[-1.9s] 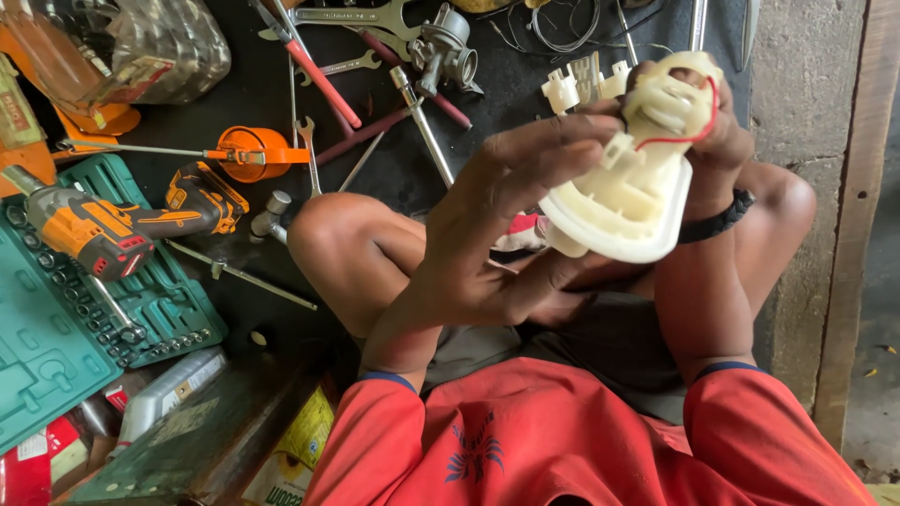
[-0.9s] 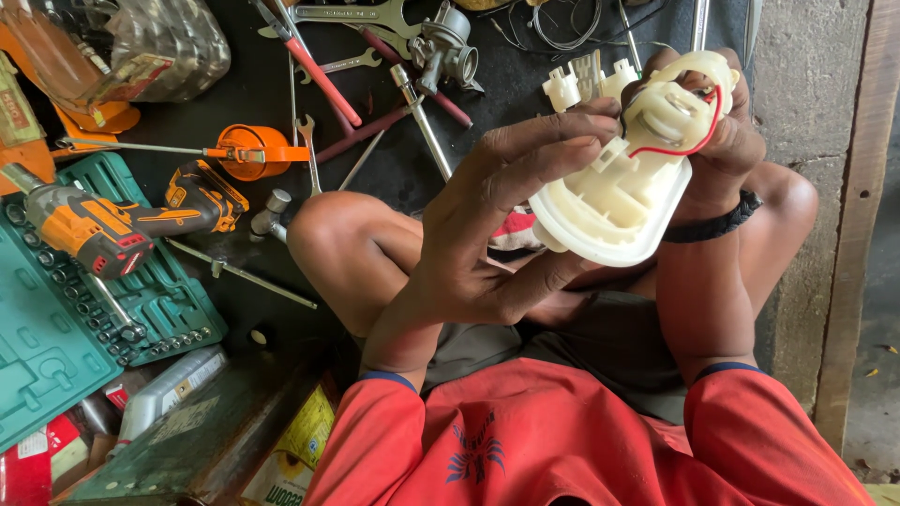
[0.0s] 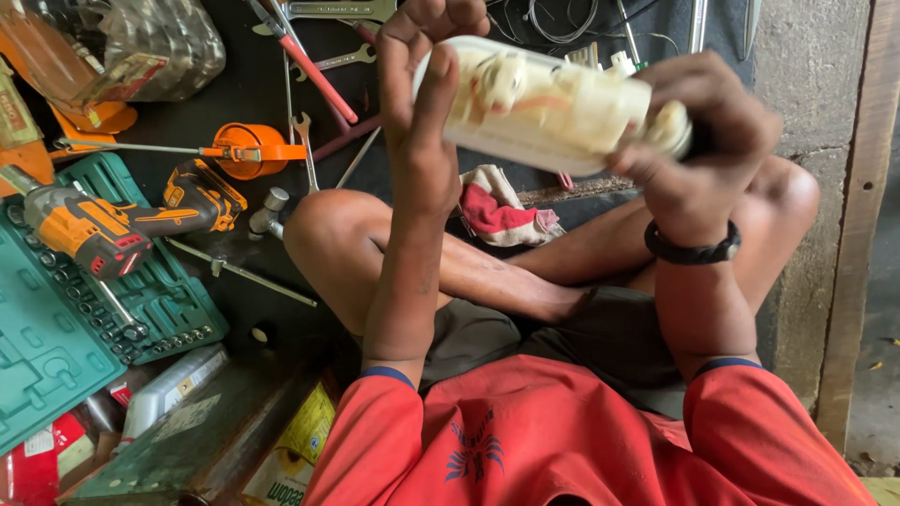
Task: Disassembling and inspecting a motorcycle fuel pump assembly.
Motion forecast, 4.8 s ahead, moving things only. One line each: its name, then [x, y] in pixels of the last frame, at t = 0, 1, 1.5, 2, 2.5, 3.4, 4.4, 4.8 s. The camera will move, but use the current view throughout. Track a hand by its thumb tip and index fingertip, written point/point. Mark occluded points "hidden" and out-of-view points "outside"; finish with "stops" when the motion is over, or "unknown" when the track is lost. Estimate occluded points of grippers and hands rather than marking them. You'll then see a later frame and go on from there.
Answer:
white plastic fuel pump housing: [532, 105] [446, 25] [452, 26] [461, 19] [489, 24] [503, 34] [532, 40] [533, 42]
cylindrical metal fuel pump motor: [669, 131] [511, 84] [510, 79] [511, 68] [525, 80] [535, 82] [551, 102] [554, 105]
left hand: [441, 65]/[446, 28] [461, 56]/[542, 40] [470, 101]/[483, 92] [484, 97]/[488, 72] [499, 90]/[512, 80] [530, 83]/[552, 60] [543, 108]/[565, 78] [536, 107]/[553, 75]
right hand: [597, 172]/[635, 119] [554, 83]/[559, 69] [524, 123]/[532, 117] [572, 40]/[579, 24] [536, 89]/[547, 49] [543, 91]/[566, 70] [537, 145]/[581, 103] [534, 141]/[581, 105]

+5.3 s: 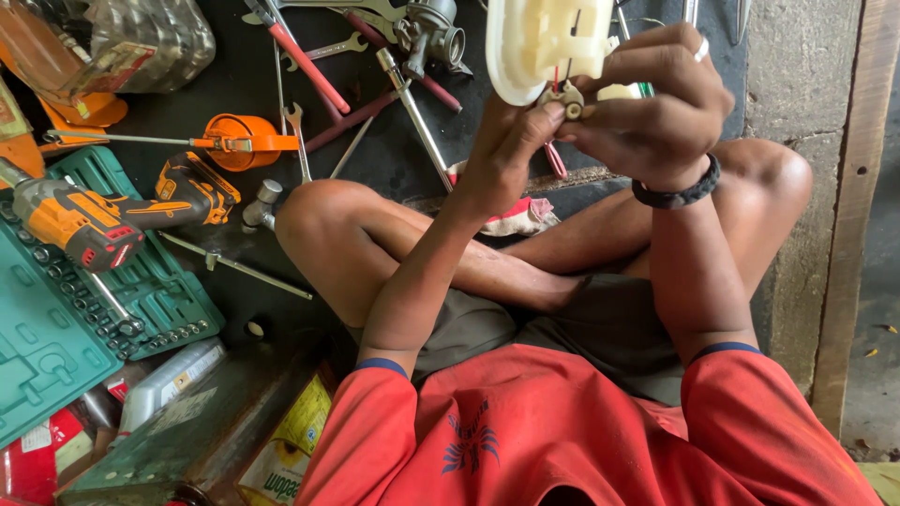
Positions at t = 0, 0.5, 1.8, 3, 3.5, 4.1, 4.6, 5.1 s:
white plastic fuel pump housing: [548, 39] [579, 33] [638, 51] [660, 63] [673, 79] [598, 42] [587, 118] [629, 160]
cylindrical metal fuel pump motor: [564, 103] [586, 92] [608, 157] [579, 176] [597, 178] [551, 139] [566, 191] [576, 220]
left hand: [546, 106]/[563, 73] [563, 99]/[541, 12] [603, 166]/[591, 96] [584, 202]/[516, 39] [577, 220]/[599, 197] [582, 174]/[549, 86] [546, 201]/[562, 154] [540, 212]/[569, 203]
right hand: [557, 131]/[590, 110] [599, 94]/[614, 72] [653, 148]/[647, 105] [625, 193]/[658, 157] [611, 196]/[640, 179] [585, 140]/[617, 98] [564, 186]/[596, 131] [588, 245]/[628, 207]

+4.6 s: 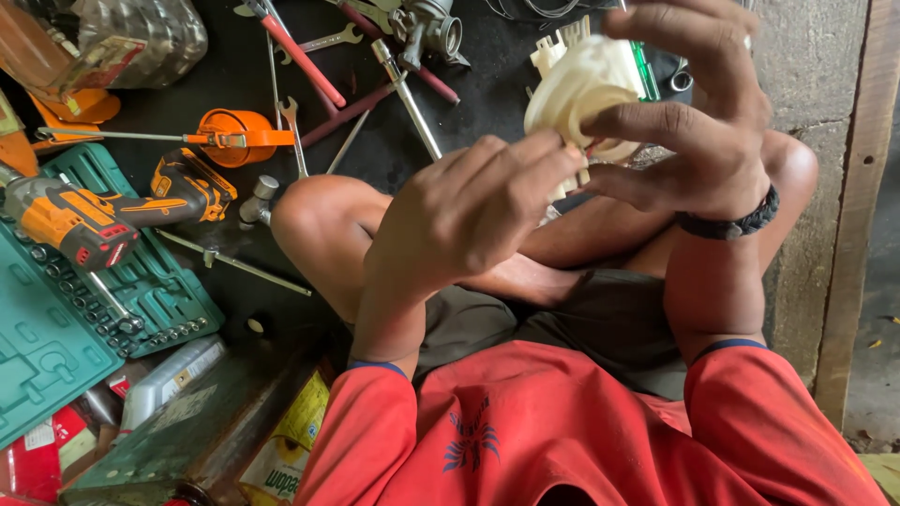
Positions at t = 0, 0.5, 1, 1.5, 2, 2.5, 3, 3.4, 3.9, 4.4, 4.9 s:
white plastic fuel pump housing: [588, 101] [631, 147] [612, 189] [603, 203] [597, 217] [610, 229] [663, 196] [669, 187] [665, 178] [664, 174] [660, 169]
cylindrical metal fuel pump motor: [565, 180] [575, 213] [563, 224] [555, 236] [511, 216] [519, 209] [528, 215] [567, 230] [572, 227] [562, 222] [557, 193]
left hand: [545, 190]/[560, 142] [537, 204]/[567, 195] [536, 222]/[550, 199] [527, 222]/[541, 221] [550, 194]/[510, 180] [563, 225]/[528, 180] [545, 280]/[560, 190] [570, 225]/[587, 209] [564, 215]/[586, 203] [555, 188]/[589, 194] [595, 238]/[564, 161]
right hand: [563, 174]/[597, 115] [588, 237]/[631, 197] [564, 236]/[583, 187] [563, 253]/[588, 221] [530, 275]/[616, 243] [528, 295]/[630, 270] [619, 272]/[706, 190] [693, 269]/[726, 176] [682, 257]/[727, 147] [681, 250]/[724, 156] [668, 233]/[735, 166]

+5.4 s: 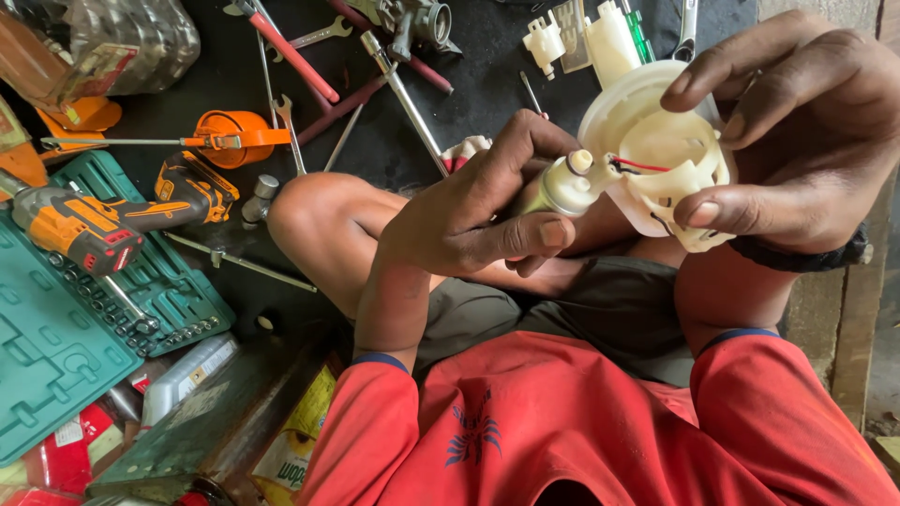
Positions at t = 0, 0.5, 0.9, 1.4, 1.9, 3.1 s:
white plastic fuel pump housing: [658, 152] [525, 14] [545, 34] [520, 20] [513, 30] [513, 48]
cylindrical metal fuel pump motor: [554, 193] [484, 114] [486, 119] [464, 91] [466, 102] [472, 99]
small red-handled screwdriver: [534, 98] [534, 98] [578, 106] [636, 116] [559, 114] [578, 118]
left hand: [564, 238]/[564, 172] [493, 105]/[492, 79] [491, 129]/[487, 90] [477, 122]/[461, 61] [531, 147]/[467, 70] [544, 124]/[467, 69]
right hand: [688, 216]/[749, 127] [601, 76]/[584, 85] [503, 105]/[503, 78] [665, 132]/[658, 105] [580, 152]/[581, 110] [571, 126]/[558, 113]

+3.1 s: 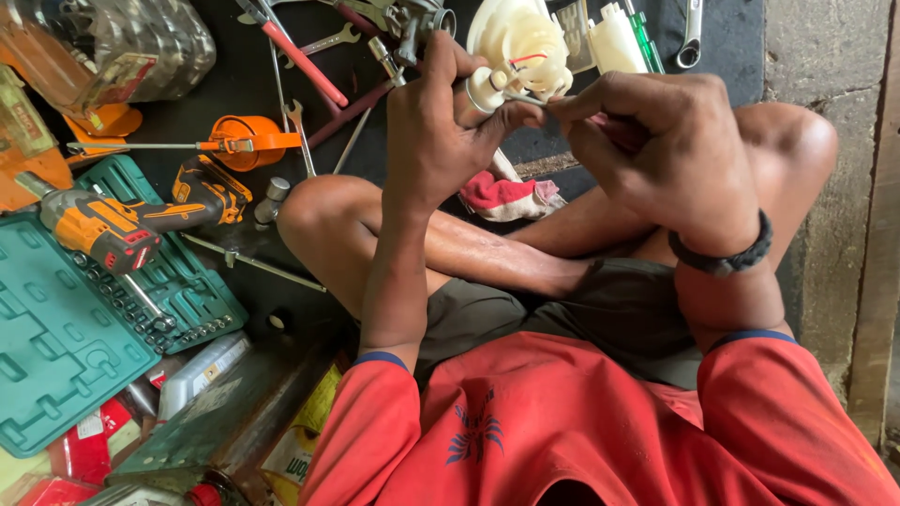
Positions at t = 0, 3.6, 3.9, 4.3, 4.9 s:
white plastic fuel pump housing: [517, 46] [457, 11] [500, 61] [540, 88] [546, 79]
cylindrical metal fuel pump motor: [477, 98] [435, 105] [473, 128] [499, 148] [498, 133]
small red-handled screwdriver: [579, 117] hidden hidden [564, 110] [525, 145]
left hand: [550, 123]/[472, 68] [377, 41]/[476, 52] [446, 80]/[504, 107] [483, 107]/[518, 136] [516, 133]/[471, 122]

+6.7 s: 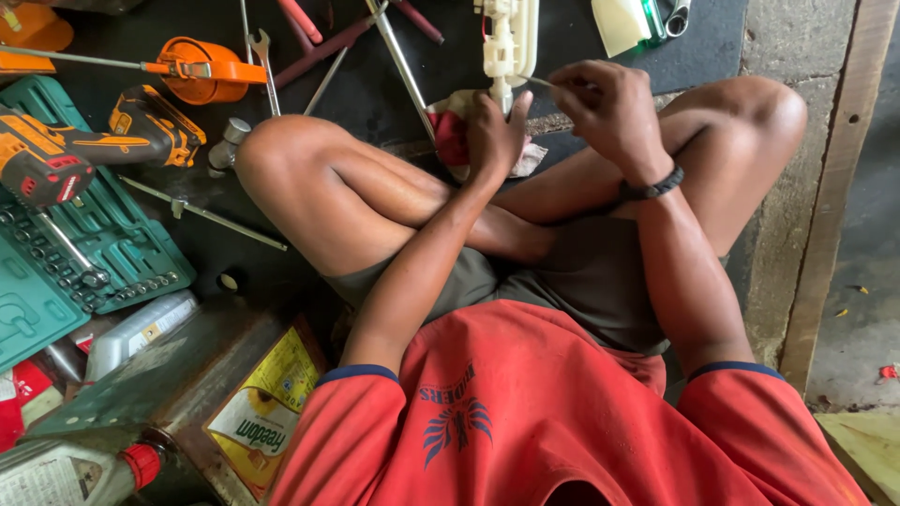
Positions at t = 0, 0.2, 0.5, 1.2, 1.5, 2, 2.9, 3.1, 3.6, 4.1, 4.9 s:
white plastic fuel pump housing: [510, 35] [518, 36] [519, 37] [532, 37] [534, 45] [511, 97] [559, 55] [564, 56] [563, 58] [558, 43] [625, 30]
cylindrical metal fuel pump motor: [502, 96] [509, 98] [510, 99] [507, 101] [509, 104] [488, 160] [530, 114] [538, 108] [536, 107] [529, 96] [557, 106]
small red-handled screwdriver: [555, 87] [551, 96] [551, 99] [549, 100] [548, 112] hidden hidden [570, 107] [555, 116] [598, 92] [707, 31]
left hand: [528, 94]/[503, 105] [535, 97]/[500, 96] [537, 105]/[499, 99] [529, 98]/[502, 88] [524, 98]/[494, 98] [506, 151]/[478, 160] [551, 111]/[521, 113] [556, 99]/[527, 105] [573, 98]/[526, 108] [567, 91]/[537, 95] [608, 125]/[582, 121]
right hand: [556, 87]/[556, 75] [559, 103]/[558, 92] [553, 106]/[554, 90] [556, 109]/[557, 92] [552, 118]/[550, 104] [524, 163]/[519, 158] [565, 119]/[561, 113] [582, 104]/[574, 99] [560, 141]/[561, 122] [712, 26]/[706, 53] outside

